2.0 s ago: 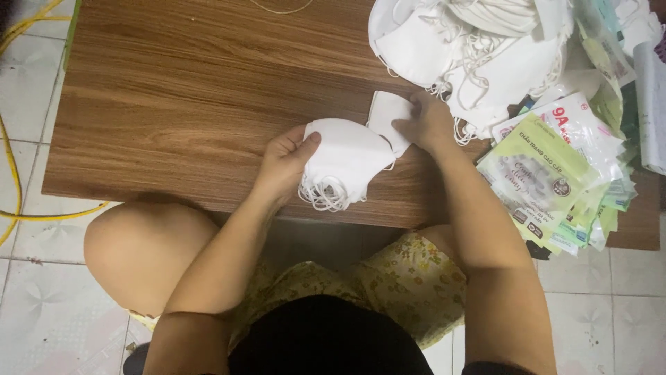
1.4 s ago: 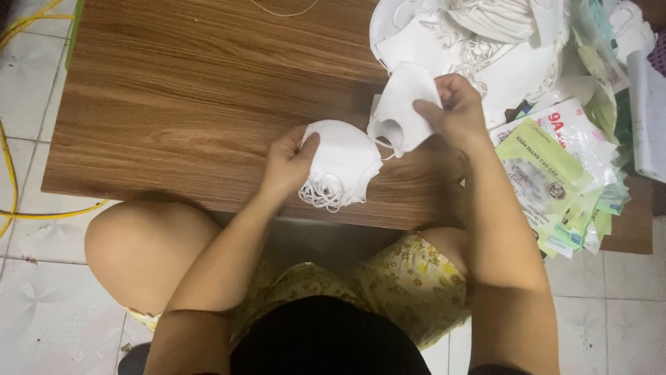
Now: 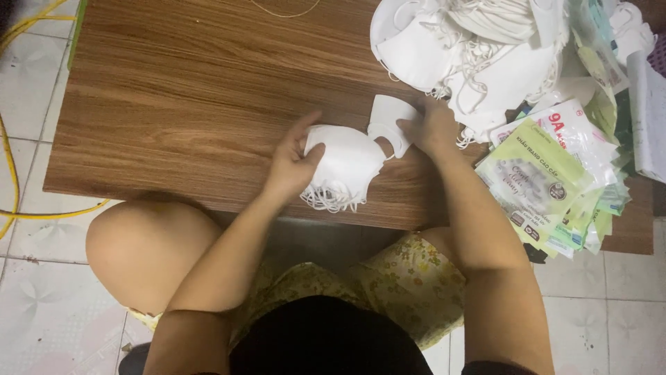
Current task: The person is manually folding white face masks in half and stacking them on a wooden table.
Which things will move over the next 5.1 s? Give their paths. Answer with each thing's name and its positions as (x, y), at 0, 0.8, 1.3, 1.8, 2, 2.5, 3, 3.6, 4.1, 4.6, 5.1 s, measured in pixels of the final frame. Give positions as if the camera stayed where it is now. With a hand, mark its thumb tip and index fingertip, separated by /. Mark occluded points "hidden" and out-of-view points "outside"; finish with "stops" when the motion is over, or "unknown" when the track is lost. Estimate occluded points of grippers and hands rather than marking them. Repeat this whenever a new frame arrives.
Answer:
stack of white face masks: (342, 165) (334, 180) (335, 173) (361, 141) (394, 112) (425, 88) stops
white face mask bunch: (393, 121) (355, 149) (318, 133) (288, 116) (304, 130) (327, 152) (325, 147) (323, 138) (339, 156) stops
white face mask: hidden hidden hidden hidden hidden hidden hidden (365, 163) (349, 165) hidden hidden
left hand: (323, 148)/(318, 112) (322, 141)/(331, 148) (287, 121)/(288, 108) (252, 107)/(261, 102) (270, 114)/(278, 106) (302, 128)/(312, 127) (304, 130)/(315, 126) (309, 130)/(316, 126) (317, 136)/(329, 135) (320, 138)/(330, 133) (315, 134)/(324, 134)
right hand: (402, 125)/(419, 106) (365, 143)/(368, 133) (361, 129)/(362, 119) (344, 171)/(331, 143) (379, 143)/(370, 116) (386, 124)/(406, 83) (392, 122)/(403, 89) (376, 139)/(371, 130) (354, 141)/(356, 138) (363, 127)/(364, 121) (399, 113)/(414, 85)

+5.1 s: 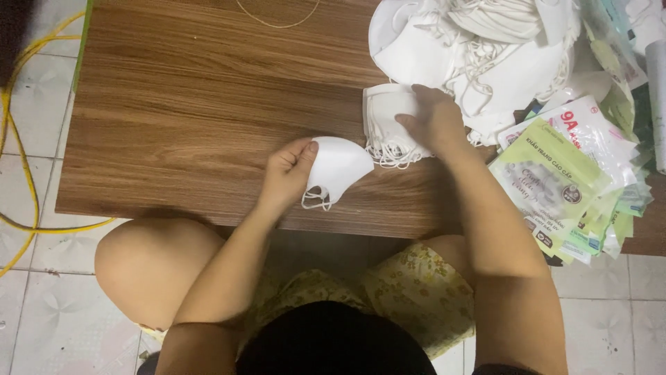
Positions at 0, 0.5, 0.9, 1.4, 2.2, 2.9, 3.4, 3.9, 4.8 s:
white face mask bunch: (338, 167) (324, 155) (338, 166) (337, 165) (333, 161) (332, 159) (323, 164) (335, 165) (339, 169)
white face mask: hidden (385, 134) (344, 164) (341, 165) hidden hidden hidden hidden hidden
white face mask: hidden hidden hidden hidden hidden hidden (347, 154) (343, 165) (343, 169)
left hand: (312, 145)/(322, 143) (301, 138)/(310, 136) (303, 137)/(315, 135) (308, 139)/(316, 134) (304, 139)/(314, 137) (303, 138)/(314, 136) (301, 136)/(310, 134) (304, 138)/(316, 136) (308, 139)/(318, 137)
right hand: (400, 118)/(415, 88) (399, 119)/(403, 110) (352, 141)/(359, 137) (345, 144)/(350, 140) (398, 119)/(404, 96) (412, 107)/(411, 100) (356, 136)/(360, 129) (341, 157)/(346, 142) (337, 155)/(347, 148)

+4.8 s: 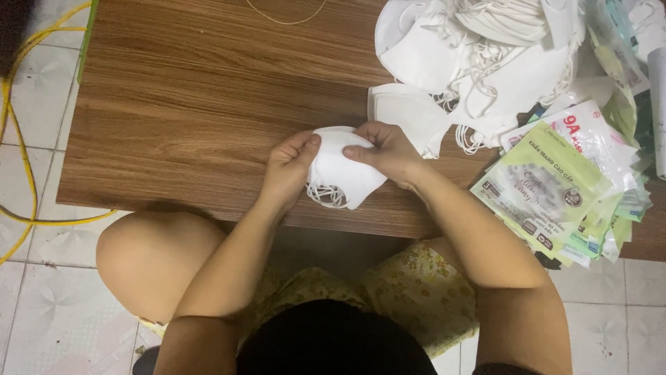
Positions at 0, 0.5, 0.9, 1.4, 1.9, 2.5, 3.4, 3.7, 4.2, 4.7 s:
white face mask bunch: (343, 167) (344, 169) (341, 164) (340, 163) (329, 153) (345, 166) (345, 166) (341, 163) (344, 170) (346, 171)
white face mask: hidden hidden hidden hidden (398, 119) (353, 168) hidden hidden hidden hidden
left hand: (313, 136)/(323, 134) (330, 147)/(331, 138) (318, 142)/(323, 138) (318, 142)/(320, 137) (307, 133)/(312, 128) (318, 140)/(326, 136) stops
right hand: (342, 152)/(352, 146) (340, 152)/(350, 148) (389, 113)/(401, 91) (395, 124)/(400, 105) (402, 113)/(410, 100) (346, 149)/(353, 145) (389, 125)/(400, 93) (397, 121)/(400, 104) (355, 152)/(359, 147) (347, 152)/(353, 151)

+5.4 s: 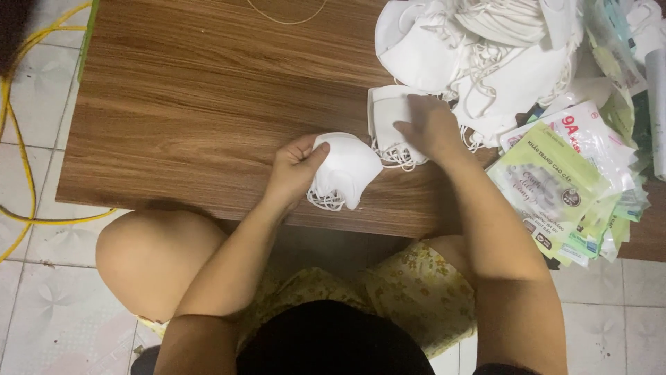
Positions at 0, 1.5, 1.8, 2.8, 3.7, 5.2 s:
right hand: (399, 125)/(409, 98) (350, 148)/(361, 148) (363, 132)/(364, 135) (394, 127)/(418, 93) (381, 148)/(382, 138) (413, 125)/(421, 96)

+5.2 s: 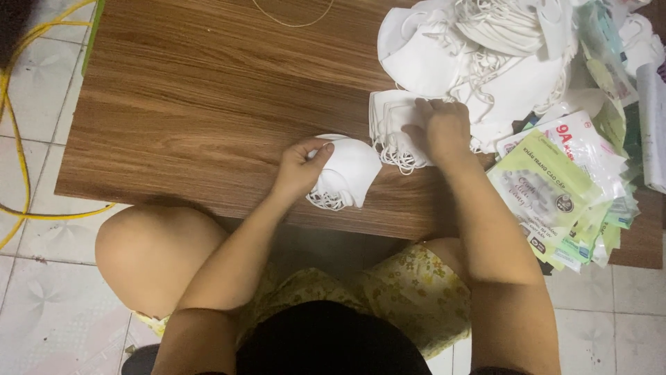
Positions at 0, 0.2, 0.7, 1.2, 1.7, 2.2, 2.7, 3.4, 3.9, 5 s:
white face mask: hidden hidden hidden hidden (404, 144) (367, 173) (359, 177) hidden hidden hidden
right hand: (409, 130)/(418, 102) (411, 130)/(417, 108) (421, 119)/(427, 115) (427, 116)/(433, 115) (409, 119)/(414, 112) (362, 148)/(366, 142) (354, 155)/(357, 148) (393, 135)/(410, 98) (399, 137)/(410, 112) (361, 167)/(362, 155)

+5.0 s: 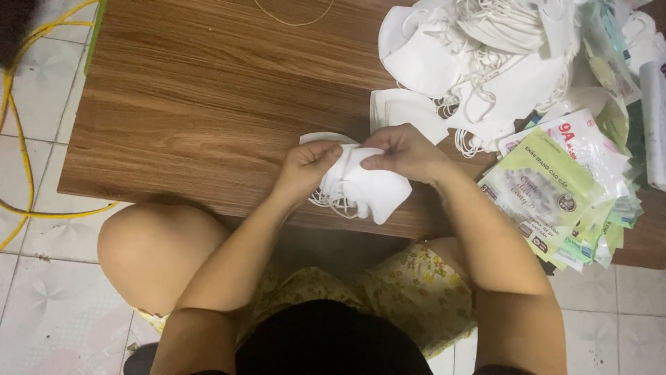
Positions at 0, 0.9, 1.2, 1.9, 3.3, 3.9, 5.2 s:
white face mask bunch: (339, 177) (335, 174) (339, 177) (356, 176) stops
white face mask: (375, 183) (383, 163) (369, 181) (367, 174) hidden hidden hidden
right hand: (364, 166)/(365, 154) (383, 137)/(382, 129) (358, 157)/(360, 152) (397, 121)/(402, 104) (360, 154)/(363, 150) (357, 158)/(360, 154) (416, 128)/(417, 116)

